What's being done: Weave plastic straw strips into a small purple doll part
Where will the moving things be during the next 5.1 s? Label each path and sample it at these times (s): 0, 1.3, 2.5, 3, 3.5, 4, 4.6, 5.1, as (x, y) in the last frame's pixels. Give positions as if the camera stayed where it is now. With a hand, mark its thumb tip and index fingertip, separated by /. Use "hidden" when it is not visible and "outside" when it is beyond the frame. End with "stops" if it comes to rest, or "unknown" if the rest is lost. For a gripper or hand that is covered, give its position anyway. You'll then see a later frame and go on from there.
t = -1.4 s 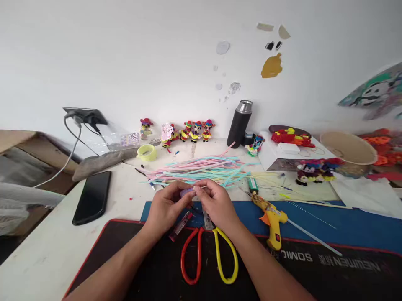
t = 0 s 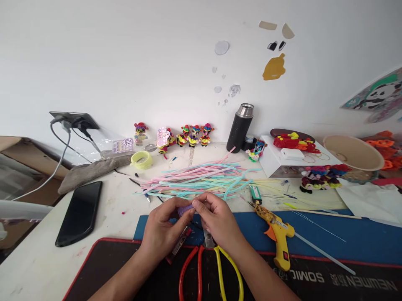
small purple woven doll part: (185, 210) (186, 206) (186, 203) (188, 201) (187, 202) (187, 202) (187, 201) (188, 199)
left hand: (192, 209)/(192, 207) (193, 207)/(193, 202) (187, 205)/(189, 190) (191, 202)/(193, 189) (192, 205)/(192, 193) (194, 207)/(193, 194) (194, 204)/(193, 200) (192, 202)/(186, 196)
right hand: (192, 198)/(195, 206) (193, 199)/(193, 201) (193, 198)/(192, 201) (193, 201)/(193, 198) (193, 203)/(191, 200) (192, 202)/(194, 200) stops

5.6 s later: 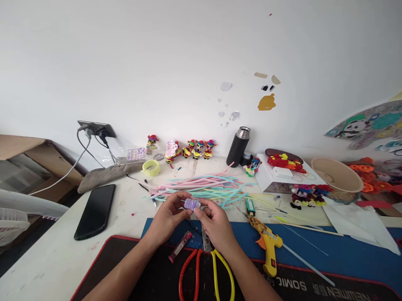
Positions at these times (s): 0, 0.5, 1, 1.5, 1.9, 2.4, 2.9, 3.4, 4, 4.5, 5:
small purple woven doll part: (192, 204) (193, 205) (191, 205) (189, 206) (192, 204) (187, 207) (185, 203) (190, 207) (187, 206) (184, 206) (183, 207)
left hand: (194, 209)/(191, 197) (189, 201)/(190, 198) (190, 205)/(192, 197) (189, 204)/(192, 198) (188, 208)/(193, 198) (189, 212)/(194, 195) (186, 201)/(191, 195) (190, 207)/(195, 200) (186, 204)/(193, 202) (182, 203)/(188, 205) (181, 205)/(188, 207)
right hand: (195, 206)/(194, 204) (193, 208)/(194, 204) (195, 205)/(193, 209) (190, 209)/(189, 212) (193, 208)/(193, 216) (194, 207)/(194, 217) (196, 205)/(194, 211) (189, 213)/(190, 210) (190, 213)/(188, 210) (192, 212)/(190, 216) (191, 213)/(190, 218)

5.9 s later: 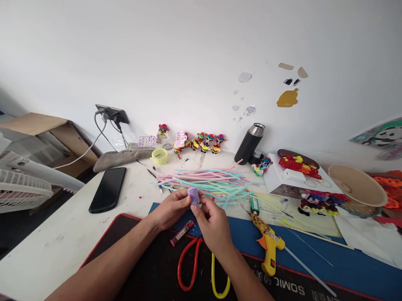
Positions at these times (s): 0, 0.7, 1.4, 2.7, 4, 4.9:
right hand: (193, 205)/(192, 205) (193, 204)/(192, 205) (195, 203)/(194, 201) (195, 203)/(195, 204) (200, 200)/(199, 196) (199, 200)/(197, 202)

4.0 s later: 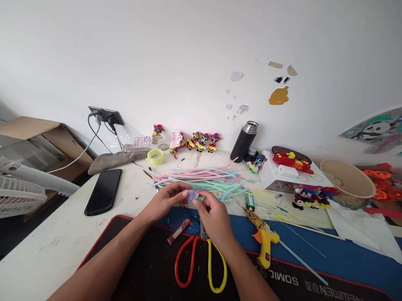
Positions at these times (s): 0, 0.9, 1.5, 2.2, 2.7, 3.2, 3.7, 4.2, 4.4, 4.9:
small purple woven doll part: (192, 196) (189, 196) (190, 196) (164, 172) (163, 171) (168, 173) (168, 173) (169, 175) (170, 175) (188, 193)
long purple fuzzy strip: hidden hidden hidden hidden hidden hidden hidden (200, 170) (208, 174) (213, 208)
left hand: (189, 192)/(192, 189) (192, 202)/(194, 193) (192, 201)/(194, 193) (168, 171)/(167, 169) (167, 170)/(167, 169) (171, 171)/(171, 171) (170, 170)/(171, 170) (172, 172)/(174, 172) (172, 173)/(174, 172) (185, 190)/(194, 185)
right hand: (196, 199)/(195, 194) (194, 198)/(193, 200) (194, 198)/(194, 200) (205, 188)/(206, 195) (207, 173)/(206, 174) (208, 188)/(210, 194) (204, 180)/(205, 179) (207, 172)/(207, 173) (215, 176)/(216, 178) (205, 200)/(217, 209)

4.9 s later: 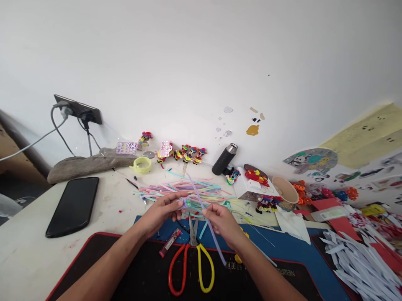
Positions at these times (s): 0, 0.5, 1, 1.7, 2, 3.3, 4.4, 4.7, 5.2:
small purple woven doll part: (185, 203) (184, 211) (187, 216) (186, 218) (185, 217) (185, 220) stops
long purple fuzzy strip: (207, 216) (193, 242) (193, 249) (194, 252) (194, 253) (194, 248) (191, 248) stops
yellow hot glue gun: (242, 237) (242, 237) (242, 237) (242, 237) (242, 237) (255, 236) (222, 204) (216, 203) (214, 202)
left hand: (185, 201)/(189, 195) (186, 205)/(185, 210) (190, 210)/(188, 216) (190, 213)/(193, 215) (189, 207)/(191, 213) (191, 211)/(192, 217) stops
right hand: (201, 209)/(208, 217) (188, 241)/(195, 249) (188, 236)/(189, 244) (193, 233)/(189, 243) (203, 225)/(198, 231) (248, 240)/(246, 254) (208, 210)/(199, 223) (202, 210)/(198, 226) (201, 209)/(199, 227)

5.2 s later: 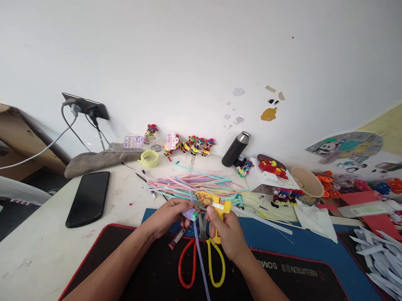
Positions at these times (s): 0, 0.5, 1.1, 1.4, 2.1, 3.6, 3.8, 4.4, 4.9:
right hand: (208, 206)/(207, 222) (208, 205)/(208, 221) (208, 205)/(208, 223) (208, 206)/(208, 223) (207, 207)/(208, 225) (208, 209)/(210, 230) stops

